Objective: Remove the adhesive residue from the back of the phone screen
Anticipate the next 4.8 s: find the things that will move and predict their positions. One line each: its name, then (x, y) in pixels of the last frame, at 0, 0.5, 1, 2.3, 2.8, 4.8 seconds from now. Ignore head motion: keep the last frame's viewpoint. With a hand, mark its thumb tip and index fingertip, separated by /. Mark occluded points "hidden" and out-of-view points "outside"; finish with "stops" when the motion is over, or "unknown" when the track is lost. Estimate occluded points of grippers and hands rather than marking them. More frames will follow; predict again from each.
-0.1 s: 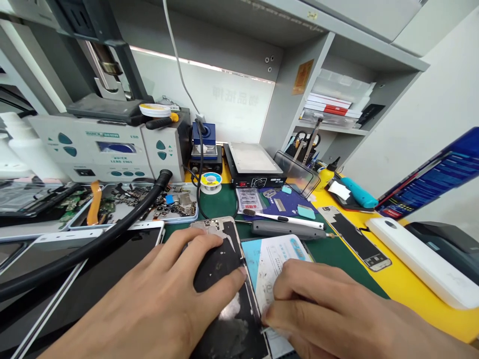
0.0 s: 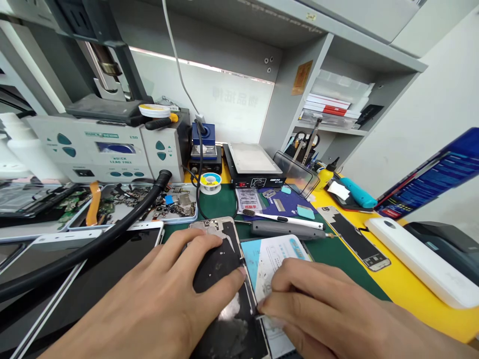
small metal razor blade: (263, 318) (267, 326) (268, 323) (268, 322) (269, 324) (269, 328)
left hand: (218, 356)/(254, 270) (209, 351)/(249, 275) (219, 345)/(250, 272) (216, 353)/(253, 273) (229, 330)/(251, 266) (213, 335)/(253, 270)
right hand: (283, 323)/(262, 328) (283, 323)/(264, 334) (257, 313)/(254, 305) (289, 319)/(268, 329) (288, 326)/(266, 336) (291, 336)/(267, 330)

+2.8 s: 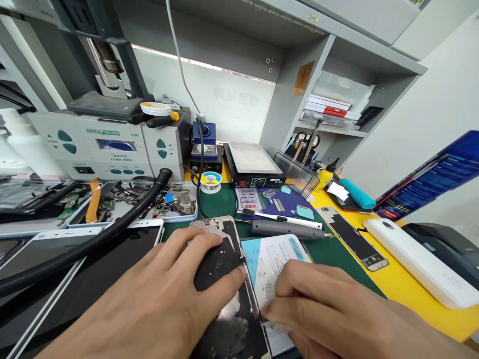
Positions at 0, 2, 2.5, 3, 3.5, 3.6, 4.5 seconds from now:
left hand: (227, 328)/(250, 265) (211, 333)/(252, 269) (213, 341)/(253, 270) (197, 310)/(257, 267) (198, 310)/(252, 268) (201, 312)/(251, 272) (207, 309)/(251, 271)
right hand: (286, 324)/(265, 334) (289, 334)/(265, 328) unknown

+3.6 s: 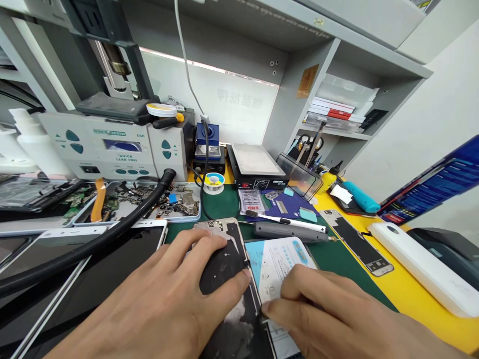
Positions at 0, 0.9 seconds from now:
right hand: (284, 324)/(287, 337) (283, 344)/(283, 342)

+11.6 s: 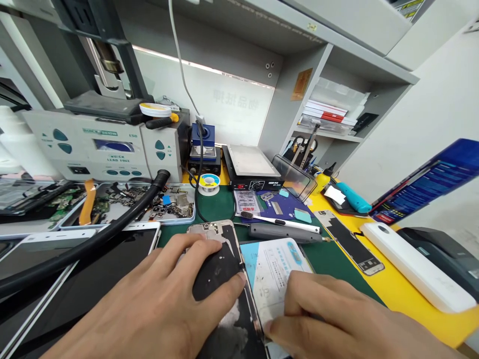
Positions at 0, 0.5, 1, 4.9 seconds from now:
small metal razor blade: (270, 341) (267, 335) (264, 331) hidden

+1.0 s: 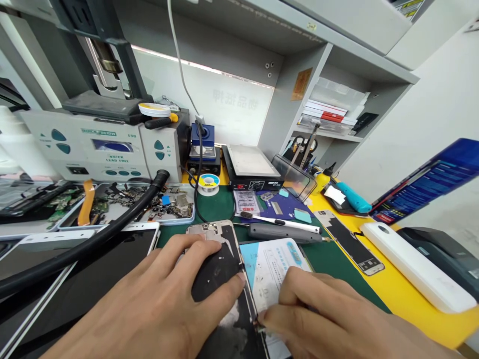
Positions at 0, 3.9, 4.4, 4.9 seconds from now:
left hand: (197, 307)/(243, 278) (219, 306)/(241, 278) (211, 304)/(242, 277) (210, 332)/(241, 279)

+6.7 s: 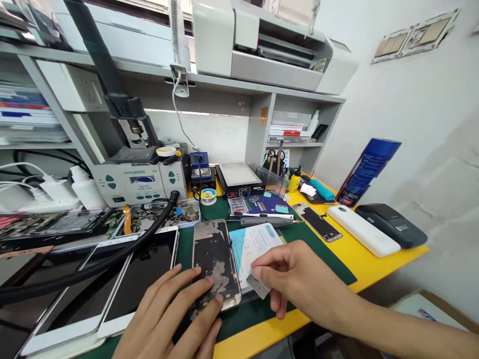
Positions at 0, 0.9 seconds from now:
right hand: (250, 274)/(249, 281) (246, 275)/(248, 293)

